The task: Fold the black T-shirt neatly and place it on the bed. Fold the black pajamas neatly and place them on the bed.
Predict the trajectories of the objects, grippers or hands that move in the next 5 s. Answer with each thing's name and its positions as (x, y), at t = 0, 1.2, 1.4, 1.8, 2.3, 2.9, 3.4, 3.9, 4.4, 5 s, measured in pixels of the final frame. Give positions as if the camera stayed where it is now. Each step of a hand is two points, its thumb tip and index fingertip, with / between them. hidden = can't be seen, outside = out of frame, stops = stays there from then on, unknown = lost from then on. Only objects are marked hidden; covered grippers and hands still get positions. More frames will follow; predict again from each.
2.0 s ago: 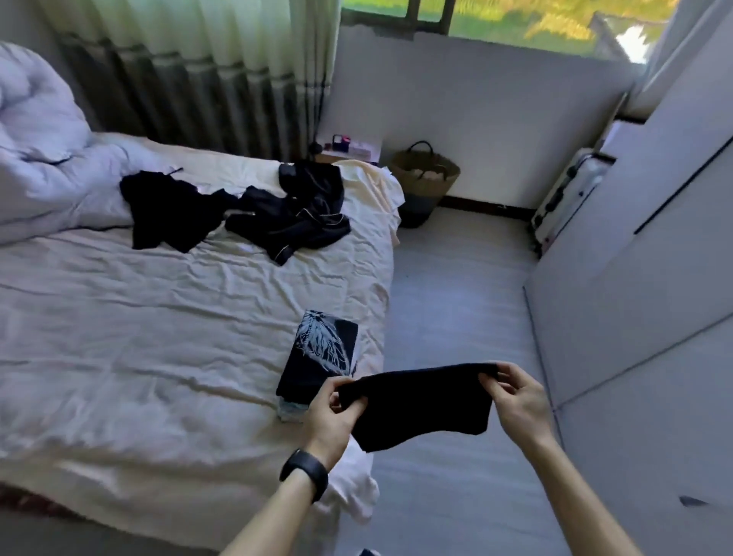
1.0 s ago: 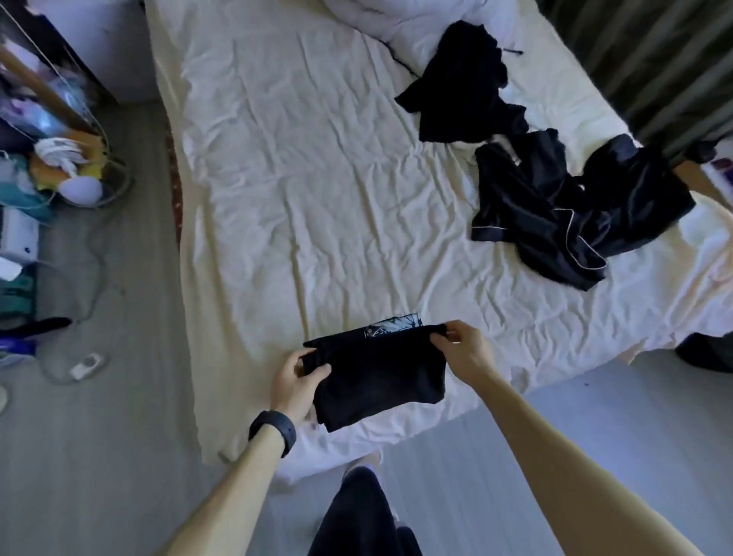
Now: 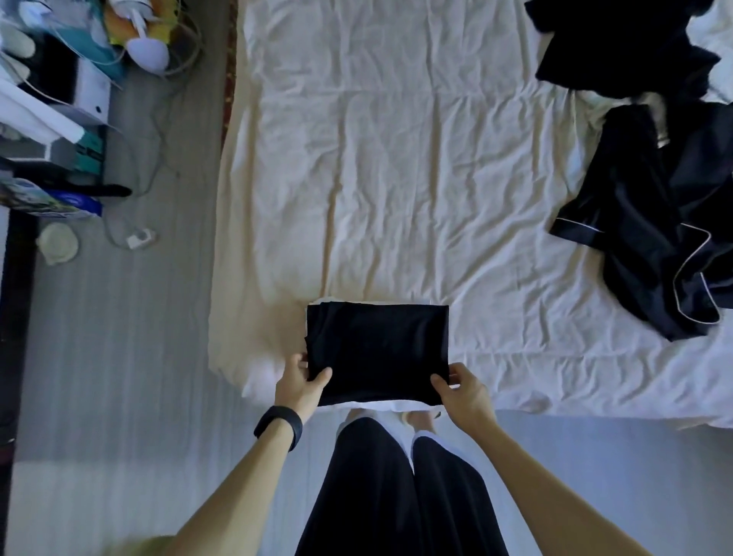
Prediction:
left hand: (329, 367)/(313, 358) (369, 354)/(368, 315) (342, 356)/(354, 333) (207, 437)/(244, 388) unknown
right hand: (435, 375)/(440, 377) (395, 345)/(407, 313) (411, 376)/(421, 343) outside/(380, 505) unknown

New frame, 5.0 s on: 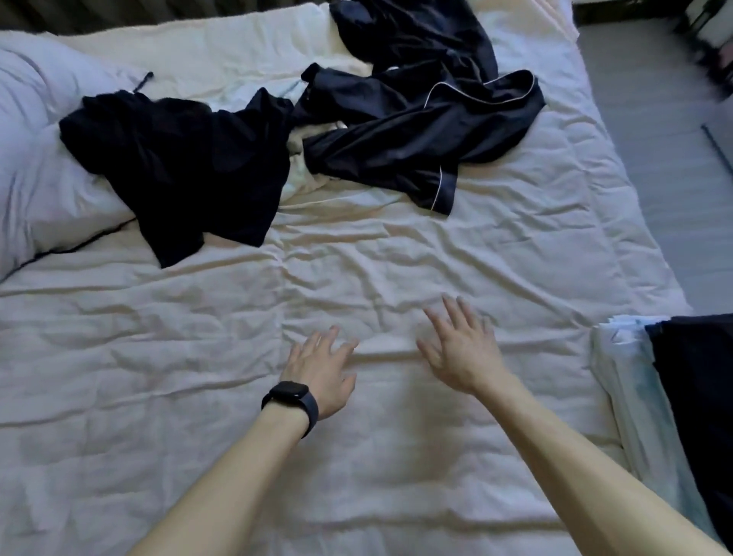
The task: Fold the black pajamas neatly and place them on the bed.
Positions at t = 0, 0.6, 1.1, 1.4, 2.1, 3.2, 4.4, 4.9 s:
black pajama shirt with white piping: (418, 128) (418, 128) (419, 133) (393, 121) outside hidden hidden hidden
left hand: (352, 371)/(355, 336) (434, 218)/(450, 197) (394, 265)/(405, 264) (245, 290)/(266, 303) unknown
right hand: (421, 336)/(426, 303) (431, 309)/(449, 277) (434, 302)/(450, 275) (408, 284)/(381, 312) outside unknown

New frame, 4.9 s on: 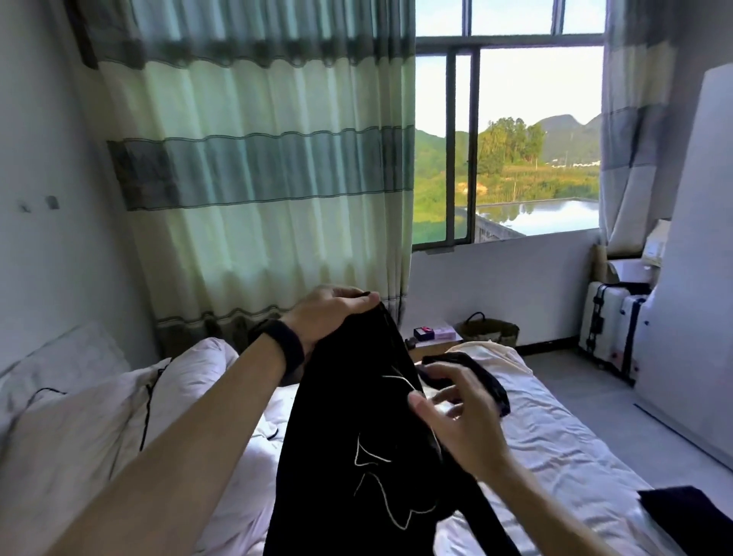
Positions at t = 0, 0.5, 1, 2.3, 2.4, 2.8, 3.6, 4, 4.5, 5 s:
black pajama shirt with white piping: (361, 441) (347, 445) (416, 445) outside outside outside outside outside outside (376, 529)
left hand: (379, 299)/(382, 310) (330, 335)/(321, 331) (371, 387)/(359, 410) (277, 533)/(282, 545) outside outside outside outside (312, 526)/(305, 532) (295, 402)/(295, 417)
right hand: (409, 399)/(422, 372) (405, 361)/(404, 364) (385, 322)/(390, 334) outside outside outside outside outside (492, 545)/(496, 547) (465, 411)/(447, 414)

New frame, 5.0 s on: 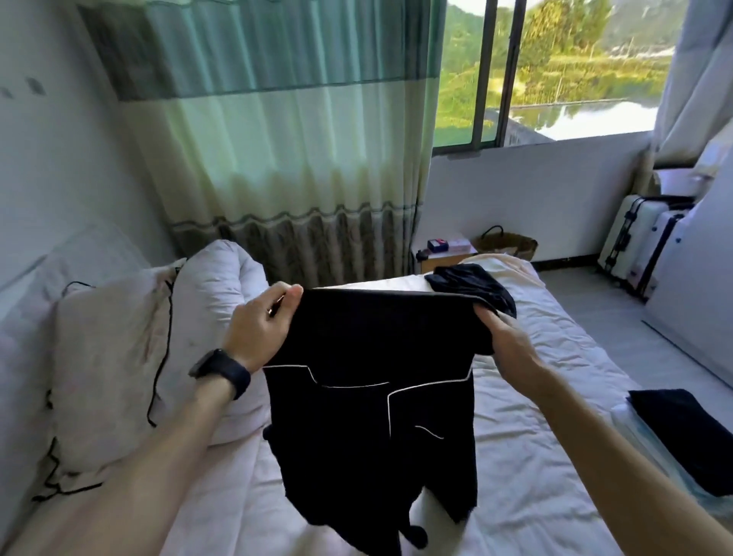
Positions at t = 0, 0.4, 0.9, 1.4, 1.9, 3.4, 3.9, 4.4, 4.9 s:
black pajama shirt with white piping: (376, 401) (389, 452) (375, 480) (337, 509) outside (353, 541) outside outside outside
left hand: (297, 288)/(299, 303) (301, 360)/(285, 406) (255, 427)/(243, 448) (103, 490)/(96, 478) outside outside outside outside outside
right hand: (473, 305)/(453, 308) (454, 352)/(487, 386) (475, 376)/(480, 395) (484, 441)/(503, 448) (477, 481)/(500, 491) outside outside outside outside

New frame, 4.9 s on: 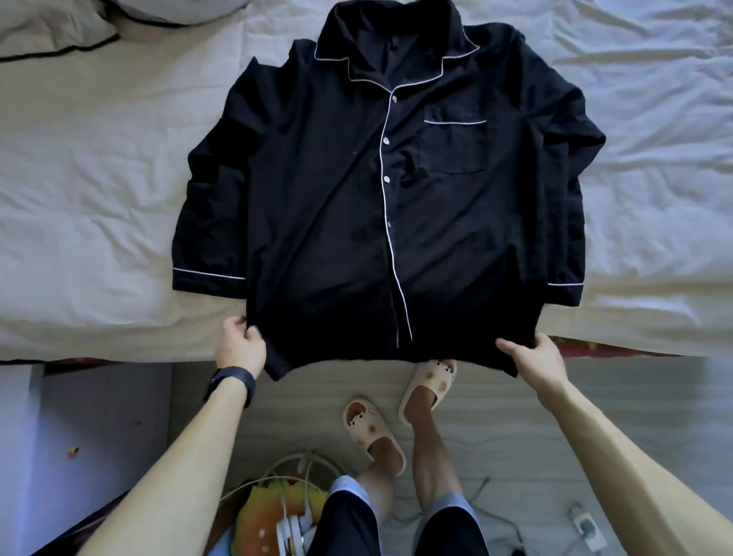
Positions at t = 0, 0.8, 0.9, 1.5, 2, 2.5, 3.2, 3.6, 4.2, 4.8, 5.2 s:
black pajama shirt with white piping: (392, 195) (392, 204) (392, 202) (387, 205) (391, 206) (393, 198) (380, 221) (443, 144) (486, 101) (560, 54) (692, 91)
left hand: (254, 327)/(243, 320) (267, 329)/(247, 327) (287, 333)/(253, 320) (394, 338)/(391, 328) (370, 329)/(363, 333) (266, 310)/(258, 325) (470, 256)/(467, 213) (537, 170)/(528, 137) (596, 102)/(588, 86) (661, 97)/(643, 82) outside
right hand: (497, 340)/(509, 338) (507, 345)/(530, 346) (495, 342)/(530, 339) (425, 349)/(434, 351) (484, 332)/(510, 331) (538, 323)/(535, 340) (557, 254)/(569, 263) outside outside outside outside

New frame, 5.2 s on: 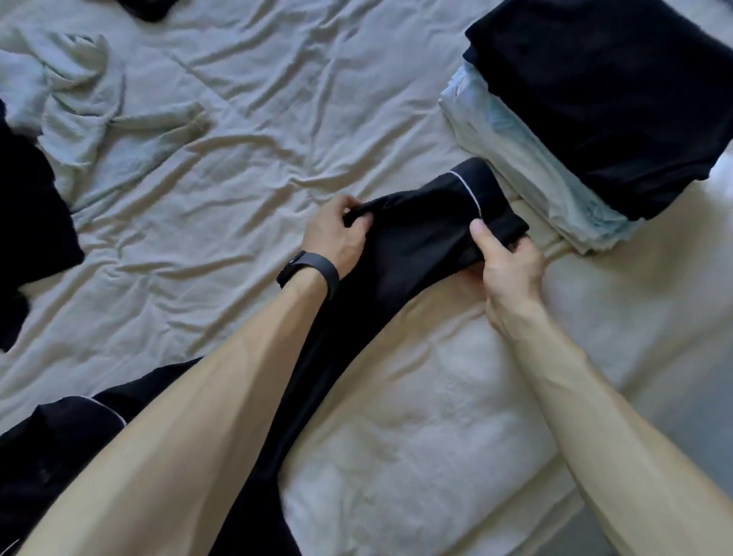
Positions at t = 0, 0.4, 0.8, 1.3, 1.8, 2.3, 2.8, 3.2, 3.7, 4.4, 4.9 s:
black pajama shirt with white piping: (263, 459) (307, 423) outside outside outside outside outside outside outside outside outside
left hand: (365, 215)/(362, 213) (416, 193)/(408, 188) (242, 400)/(218, 379) (177, 362)/(171, 355) (220, 505)/(198, 465) outside outside outside outside outside outside
right hand: (471, 223)/(474, 233) (497, 220)/(506, 236) (303, 377)/(308, 344) (295, 357)/(307, 301) (213, 496)/(200, 447) outside/(157, 532) outside outside outside outside outside

